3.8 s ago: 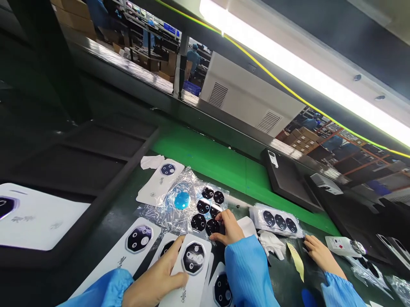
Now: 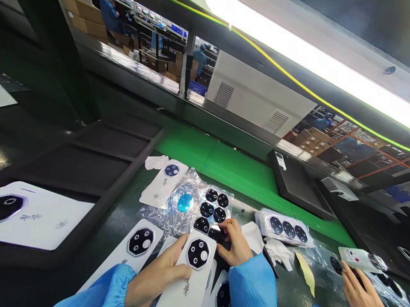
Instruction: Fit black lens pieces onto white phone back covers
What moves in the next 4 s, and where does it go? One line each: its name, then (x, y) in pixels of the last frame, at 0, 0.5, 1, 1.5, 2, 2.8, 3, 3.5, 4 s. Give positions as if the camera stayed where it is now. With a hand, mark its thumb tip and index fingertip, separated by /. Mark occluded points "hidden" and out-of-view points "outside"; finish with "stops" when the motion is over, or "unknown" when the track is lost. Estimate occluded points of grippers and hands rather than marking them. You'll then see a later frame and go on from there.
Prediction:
round black lens piece: hidden (217, 233) (217, 234) (217, 233) (217, 233) (224, 236) (212, 250) (204, 255) (203, 254)
left hand: (194, 273)/(200, 231) (192, 267)/(190, 227) (192, 269)/(190, 228) (194, 267)/(193, 228) (192, 265)/(192, 225) (191, 265)/(190, 226) (192, 270)/(195, 229) (190, 271)/(188, 232) (191, 270)/(196, 233)

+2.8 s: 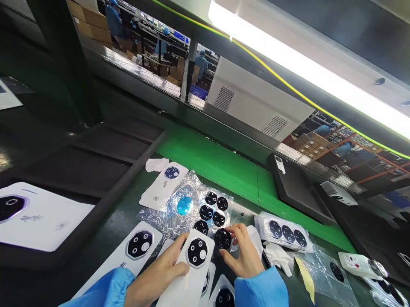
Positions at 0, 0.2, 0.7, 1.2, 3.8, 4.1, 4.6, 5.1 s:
white phone back cover: (188, 275) (189, 279) (191, 282) (190, 282) (185, 298) stops
round black lens piece: (223, 240) (211, 254) (202, 259) (202, 258) (198, 270) stops
left hand: (190, 269)/(189, 229) (191, 273)/(194, 232) (189, 275)/(187, 235) (189, 274)/(195, 237) unknown
right hand: (225, 251)/(222, 232) (217, 268)/(213, 244) (208, 274)/(203, 248) (208, 274)/(202, 247) (217, 268)/(212, 254) (217, 271)/(213, 256) (217, 267)/(211, 255) (205, 281)/(203, 272)

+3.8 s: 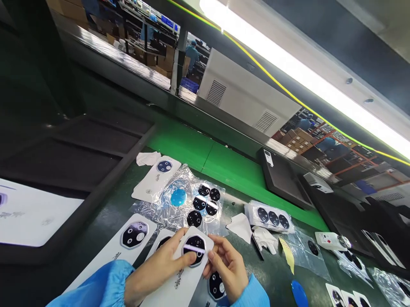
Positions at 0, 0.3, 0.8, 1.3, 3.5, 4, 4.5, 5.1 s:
white phone back cover: (181, 275) (181, 277) (182, 276) (182, 277) (83, 158) (73, 164) stops
round black lens piece: (193, 251) (194, 251) (195, 251) (194, 254) (52, 147) (56, 158) stops
white phone back cover: (159, 248) (159, 248) (159, 248) (159, 248) (159, 248) (159, 248) (159, 248) (159, 271)
right hand: (211, 248)/(206, 238) (211, 250)/(206, 240) (210, 248)/(205, 239) (199, 261)/(197, 255) unknown

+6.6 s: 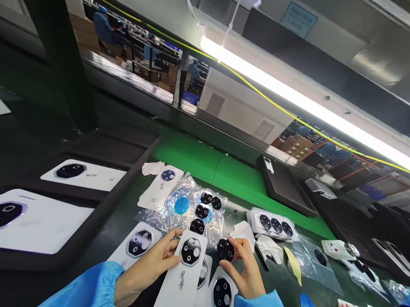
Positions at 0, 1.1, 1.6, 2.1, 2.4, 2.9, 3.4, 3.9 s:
white phone back cover: (183, 273) (186, 248) (185, 252) (183, 251) stops
round black lens piece: (225, 250) (221, 248) (221, 249) (217, 248) stops
left hand: (190, 255)/(190, 229) (189, 246)/(190, 227) (187, 247)/(191, 228) (189, 247)/(190, 229) (190, 246)/(191, 228) (185, 248)/(189, 227) (184, 248)/(189, 227) (187, 248)/(182, 245)
right hand: (224, 256)/(226, 236) (221, 255)/(221, 237) (221, 256)/(222, 237) (219, 257)/(217, 237) stops

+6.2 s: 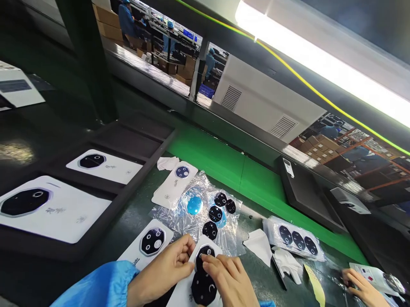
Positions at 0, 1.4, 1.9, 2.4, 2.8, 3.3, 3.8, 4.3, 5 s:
round black lens piece: (204, 287) (230, 272) (230, 275) (226, 271) (224, 265) (224, 264) (208, 260) stops
right hand: (202, 306)/(203, 267) (320, 300)/(316, 281) (231, 290)/(229, 259) (225, 284)/(226, 256) (222, 276)/(224, 253) (222, 274)/(224, 253) (208, 272)/(210, 246) (205, 272)/(205, 246) (205, 273)/(205, 245)

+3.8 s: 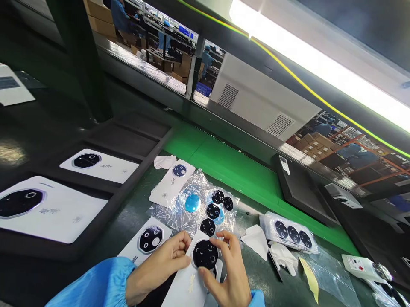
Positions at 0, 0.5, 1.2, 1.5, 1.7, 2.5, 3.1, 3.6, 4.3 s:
white phone back cover: (192, 277) (191, 278) (190, 278) (187, 279) (186, 278) (184, 279) (180, 284) (181, 282) (183, 291)
round black lens piece: (206, 255) (203, 255) (203, 255) (202, 255) (201, 255) (199, 254) (196, 259) (195, 257) (198, 262)
left hand: (194, 259)/(190, 253) (193, 261)/(190, 253) (197, 261)/(197, 249) (196, 255)/(202, 245) (193, 255)/(196, 238) (195, 250)/(195, 237) (193, 251)/(193, 237) (195, 247)/(195, 239) (208, 273)/(208, 253)
right hand: (206, 267)/(208, 242) (203, 267)/(203, 242) (203, 268)/(203, 241) (196, 266)/(203, 241) (191, 264)/(204, 242) (190, 263)/(201, 239) (183, 271)/(199, 244) (217, 259)/(214, 243) (215, 268)/(213, 250)

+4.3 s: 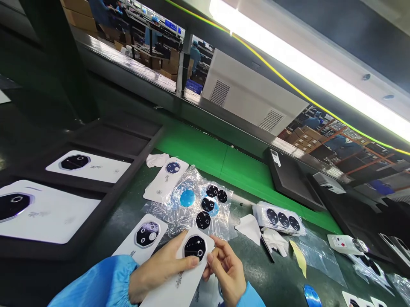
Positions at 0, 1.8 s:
left hand: (204, 257)/(204, 242) (191, 242)/(197, 233)

